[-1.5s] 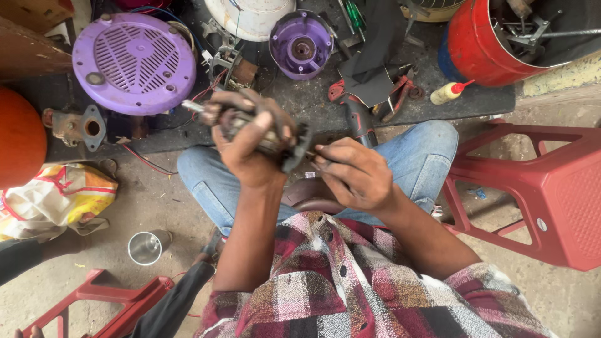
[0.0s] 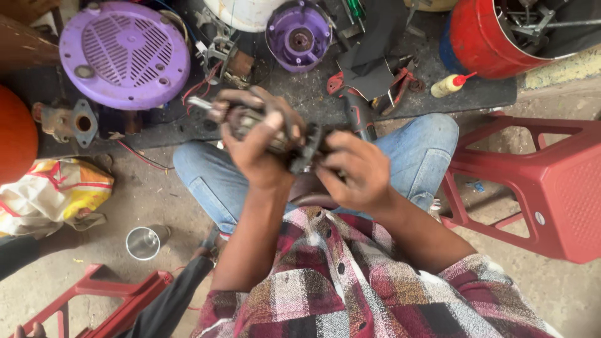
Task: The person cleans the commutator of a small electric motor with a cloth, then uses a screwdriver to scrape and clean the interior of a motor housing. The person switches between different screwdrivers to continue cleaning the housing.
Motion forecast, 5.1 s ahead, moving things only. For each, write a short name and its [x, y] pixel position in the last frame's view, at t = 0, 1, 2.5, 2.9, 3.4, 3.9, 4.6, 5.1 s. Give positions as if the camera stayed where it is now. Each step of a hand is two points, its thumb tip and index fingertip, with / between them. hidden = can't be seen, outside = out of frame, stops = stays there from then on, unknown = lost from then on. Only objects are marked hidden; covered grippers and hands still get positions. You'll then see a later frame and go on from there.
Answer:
electric motor armature with fan: [259, 129] [251, 125] [259, 127] [246, 127] [255, 128] [234, 113] [240, 100] [241, 98]
small piece of sandpaper: hidden [330, 182] [326, 183] [330, 182] [324, 186] [348, 139] [351, 149] [357, 151]
left hand: [267, 116]/[247, 99] [265, 117]/[244, 101] [272, 123]/[250, 105] [268, 121]/[248, 110] [268, 119]/[249, 105] [220, 95]/[219, 79] [265, 75]/[232, 67] [273, 70]/[236, 64]
right hand: [321, 161]/[332, 157] [320, 157]/[324, 152] [317, 161]/[330, 159] [318, 164]/[328, 158] [314, 167]/[326, 163] [350, 141]/[350, 129] [343, 159]/[354, 144] [336, 153]/[345, 148]

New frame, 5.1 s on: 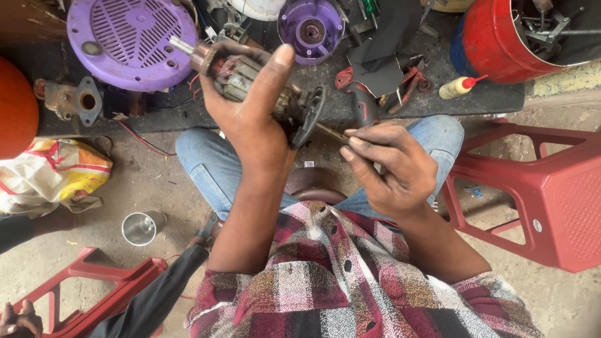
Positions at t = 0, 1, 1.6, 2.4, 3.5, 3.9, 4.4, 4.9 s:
electric motor armature with fan: [252, 84] [271, 91] [263, 93] [265, 93] [274, 93] [272, 95] [261, 81] [273, 83]
small piece of sandpaper: [364, 146] hidden hidden hidden [338, 175] hidden hidden hidden
left hand: [287, 57]/[249, 49] [302, 67]/[265, 57] [291, 70]/[257, 63] [288, 73]/[256, 64] [300, 74]/[263, 58] [296, 71]/[265, 62] [282, 60]/[256, 52] [298, 64]/[265, 51]
right hand: [342, 148]/[353, 142] [337, 150]/[346, 146] [334, 147]/[345, 145] [336, 147]/[343, 143] [340, 148]/[347, 152] [330, 152]/[337, 151] [338, 145]/[348, 144] [330, 137]/[345, 138]

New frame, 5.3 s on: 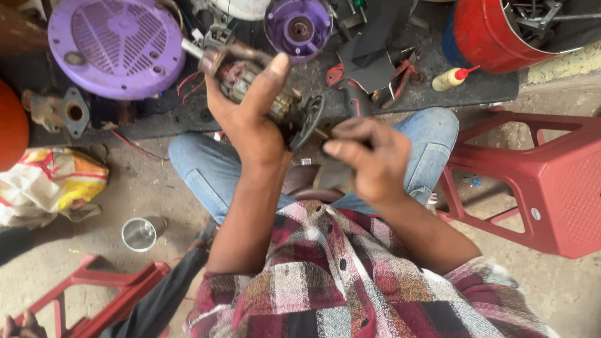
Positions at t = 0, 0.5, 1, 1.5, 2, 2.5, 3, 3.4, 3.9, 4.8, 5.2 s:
electric motor armature with fan: [255, 88] [255, 88] [256, 101] [256, 108] [255, 115] [237, 124] [222, 144] [249, 85] [275, 46] [290, 54] [262, 69]
small piece of sandpaper: [332, 173] [333, 174] [329, 178] [325, 182] [335, 187] [345, 176] [356, 165] hidden hidden [337, 102] [353, 124]
left hand: [277, 65]/[245, 52] [279, 68]/[248, 54] [284, 87]/[251, 67] [286, 89]/[253, 75] [285, 103]/[248, 84] [264, 103]/[226, 86] [241, 128]/[211, 110] [260, 56]/[239, 53] [283, 12]/[261, 2] [310, 30]/[297, 28] [278, 37]/[276, 50]
right hand: [331, 143]/[338, 143] [334, 142]/[339, 132] [320, 168]/[329, 165] [314, 161]/[332, 156] [325, 154]/[325, 147] [309, 173]/[322, 172] [295, 191]/[305, 193] [317, 133]/[328, 140] [336, 99]/[342, 101] [343, 126]/[337, 120] [356, 124]/[363, 98]

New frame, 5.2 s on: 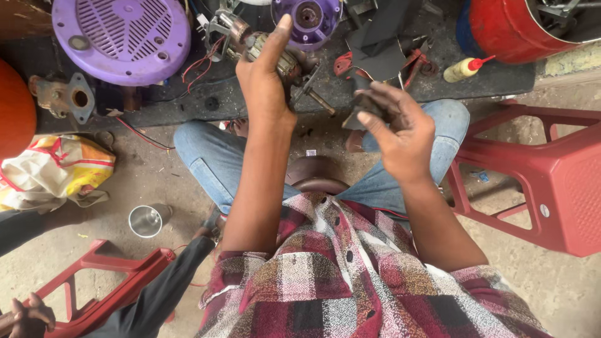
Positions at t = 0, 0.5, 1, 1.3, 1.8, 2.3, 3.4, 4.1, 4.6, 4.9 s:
electric motor armature with fan: [269, 56] [279, 62] [280, 62] [283, 68] [280, 65] [230, 66] [255, 66] [262, 74] stops
small piece of sandpaper: [361, 115] [358, 131] [357, 132] [331, 147] [341, 128] [403, 74] hidden hidden hidden hidden
long black cloth: [385, 21] [385, 21] [385, 21] [385, 21] [385, 21] [385, 21] [302, 33] [285, 51] [284, 35] [280, 29]
left hand: [285, 23]/[283, 37] [292, 25]/[289, 35] [300, 29]/[290, 36] [303, 37]/[295, 42] [300, 32]/[289, 37] [228, 31]/[226, 31] [242, 30]/[251, 35] [255, 37]/[264, 49] [261, 39]/[267, 56] [262, 40]/[269, 53]
right hand: [363, 115]/[372, 88] [334, 119]/[339, 115] [333, 123]/[339, 121] [337, 124]/[339, 118] [339, 132]/[346, 132] [412, 60]/[417, 54] [313, 98]/[321, 85] [312, 94]/[316, 91] [319, 121]/[321, 116] [323, 121]/[329, 120]

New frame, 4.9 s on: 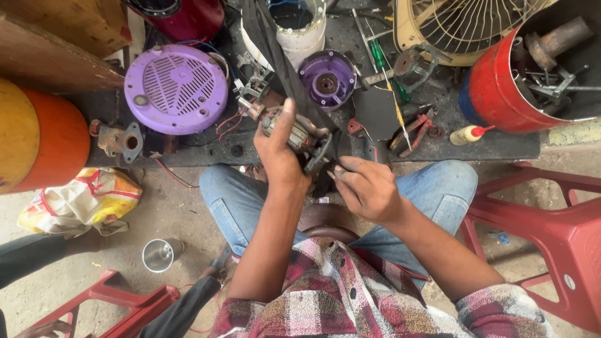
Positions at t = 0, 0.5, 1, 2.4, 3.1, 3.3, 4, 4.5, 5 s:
electric motor armature with fan: [287, 130] [294, 122] [238, 100] [273, 113] [281, 112] [281, 110] [277, 115] [284, 124] [274, 120]
long black cloth: [302, 100] [332, 177] [326, 123] [350, 193] [343, 139] [340, 135] [334, 148] [328, 192] [339, 158]
left hand: [287, 104]/[292, 113] [298, 97]/[303, 100] [225, 59]/[247, 77] [267, 81]/[278, 82] [270, 73]/[290, 88] [269, 69]/[288, 87] [265, 76]/[276, 83] [282, 95]/[289, 96] [259, 90]/[271, 93]
right hand: [336, 172]/[341, 172] [336, 153]/[341, 151] [370, 170]/[373, 167] [346, 161]/[345, 152] [338, 159]/[348, 147] [335, 154]/[341, 146] [330, 163]/[336, 159] [318, 168]/[327, 155] [322, 170]/[338, 151]

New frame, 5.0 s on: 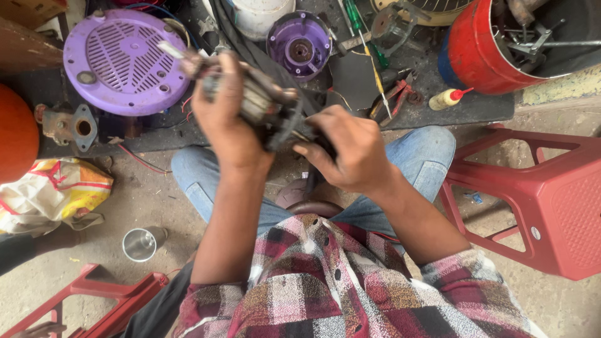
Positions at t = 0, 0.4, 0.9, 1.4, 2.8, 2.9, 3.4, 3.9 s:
electric motor armature with fan: [244, 94] [245, 96] [256, 99] [236, 98] [248, 106] [244, 107] [240, 109] [238, 111]
long black cloth: [317, 131] [305, 120] [341, 180] [343, 175] [325, 182] [324, 182] [325, 180] [318, 175]
left hand: [222, 58]/[237, 63] [225, 62]/[243, 72] [235, 72]/[259, 69] [210, 61]/[239, 65] [228, 75]/[250, 80] [222, 76]/[243, 78] [210, 75]/[239, 85] [212, 78]/[245, 88]
right hand: [301, 145]/[316, 125] [304, 148]/[319, 148] [318, 138]/[307, 151] [333, 147]/[331, 133] [314, 151]/[318, 140] [314, 150]/[318, 139] [314, 151]/[322, 145] [313, 145]/[316, 140]

